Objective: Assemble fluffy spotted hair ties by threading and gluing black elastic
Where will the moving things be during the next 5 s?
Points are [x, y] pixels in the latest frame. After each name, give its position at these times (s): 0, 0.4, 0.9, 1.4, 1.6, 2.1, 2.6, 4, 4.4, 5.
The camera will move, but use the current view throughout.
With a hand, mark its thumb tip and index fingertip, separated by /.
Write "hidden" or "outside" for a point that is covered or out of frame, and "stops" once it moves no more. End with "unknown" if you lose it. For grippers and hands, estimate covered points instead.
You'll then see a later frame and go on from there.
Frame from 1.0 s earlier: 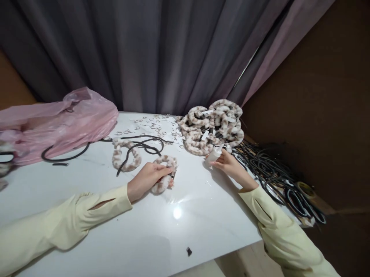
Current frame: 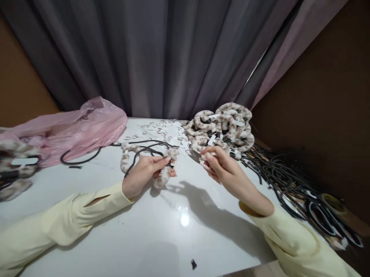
pink-handled thread snips: [206, 163] [188, 171] [187, 172] [186, 171] [186, 172] [182, 175] [183, 175] [180, 176] [179, 173] [177, 170]
left hand: [175, 158]/[175, 167] [172, 152]/[174, 161] [174, 153]/[176, 162] [174, 155]/[178, 165] [176, 158]/[177, 170] [174, 161]/[170, 174] [173, 158]/[169, 172] [174, 161]/[173, 172] unknown
right hand: [208, 155]/[205, 159] [184, 174]/[192, 179] [182, 174]/[189, 180] [182, 173]/[187, 179] [183, 175]/[190, 181] [180, 180]/[181, 171] [177, 179]/[184, 183] [178, 179]/[179, 172] [177, 174]/[178, 170] [174, 172]/[174, 169]

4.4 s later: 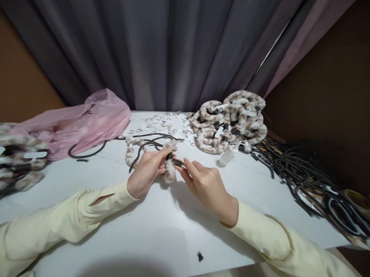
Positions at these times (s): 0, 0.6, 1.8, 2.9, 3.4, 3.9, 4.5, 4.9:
fluffy spotted hair tie: [169, 164] [169, 162] [170, 159] [170, 157] [170, 159] stops
right hand: [181, 168]/[183, 163] [178, 165]/[178, 163] [179, 163]/[182, 167] [184, 163]/[192, 172] [182, 165]/[190, 173] [183, 164]/[191, 171] [181, 165]/[188, 172] [178, 165]/[188, 174]

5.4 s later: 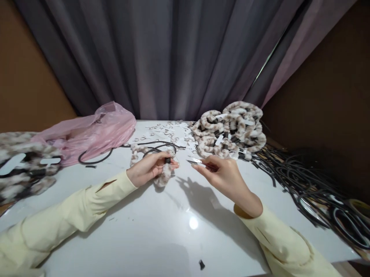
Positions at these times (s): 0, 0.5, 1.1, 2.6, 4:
fluffy spotted hair tie: [165, 169] [165, 173] [163, 183] [163, 183] [159, 187]
pink-handled thread snips: [201, 163] [197, 177] [203, 178] stops
left hand: [173, 155]/[175, 157] [177, 181]/[169, 180] [159, 199]/[166, 196] [158, 195]/[167, 190] [158, 200]/[165, 199]
right hand: [195, 165]/[203, 171] [195, 183]/[200, 180] [181, 194]/[173, 194] [171, 193]/[175, 195] [169, 162]/[157, 164]

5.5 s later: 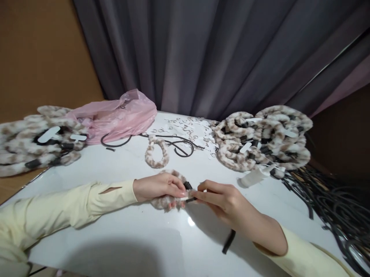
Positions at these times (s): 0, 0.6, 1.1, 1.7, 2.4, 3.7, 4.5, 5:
fluffy spotted hair tie: [172, 192] [174, 190] [174, 188] [176, 189] [172, 188] [186, 184] [187, 182] [184, 179]
black elastic cord: [223, 212] [224, 220] [214, 203] [203, 186] [194, 169] [190, 168] [185, 164] [187, 184]
left hand: [190, 196]/[186, 197] [193, 199]/[187, 201] [189, 206]/[182, 203] [187, 211]/[186, 212] [186, 180]/[183, 182] [186, 187]/[183, 189] [184, 182]/[183, 187] [180, 188]/[184, 193]
right hand: [200, 197]/[189, 199] [193, 197]/[188, 205] [202, 192]/[194, 197] [191, 194]/[184, 190] [207, 202]/[184, 192] [191, 181]/[187, 196] [188, 184]/[187, 191] [200, 190]/[197, 198]

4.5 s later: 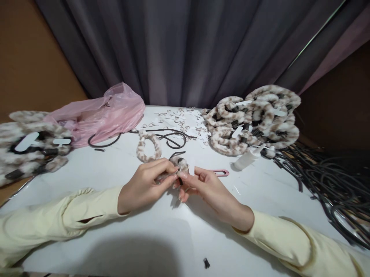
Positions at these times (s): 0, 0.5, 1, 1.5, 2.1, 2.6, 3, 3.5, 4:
fluffy spotted hair tie: [178, 172] [175, 170] [173, 171] [178, 181] [180, 183] [177, 183] [182, 181] [186, 173] [184, 170]
black elastic cord: [175, 155] [179, 175] [180, 187] [185, 193] [185, 184] [178, 165] [178, 166] [178, 160] [175, 159]
left hand: [175, 174]/[175, 178] [172, 180]/[177, 184] [175, 182]/[176, 187] [179, 195]/[181, 201] [180, 199]/[182, 205] [175, 204]/[189, 201] [175, 191]/[185, 193] [176, 183]/[184, 187] [178, 175]/[179, 180]
right hand: [179, 174]/[179, 181] [193, 179]/[190, 187] [200, 208]/[185, 208] [202, 182]/[193, 192] [202, 191]/[176, 181] [189, 203]/[188, 199] [186, 191]/[192, 195] [186, 179]/[190, 186] [185, 179]/[184, 182]

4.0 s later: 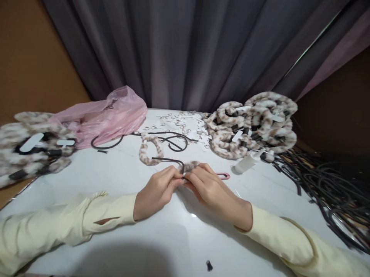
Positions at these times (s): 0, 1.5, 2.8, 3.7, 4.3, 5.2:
fluffy spotted hair tie: [187, 173] [183, 179] [183, 186] [181, 182] [183, 181] [182, 170]
black elastic cord: [178, 162] [190, 179] [191, 176] [181, 177] [184, 175] [176, 171]
left hand: [181, 177]/[182, 183] [180, 177]/[183, 182] [183, 194]/[188, 188] [179, 178]/[180, 179] [180, 171]/[177, 185] [174, 159]/[172, 173]
right hand: [188, 181]/[186, 185] [200, 179]/[187, 182] [196, 190]/[190, 199] [193, 180]/[182, 181] [192, 181]/[183, 182] [185, 183]/[176, 175]

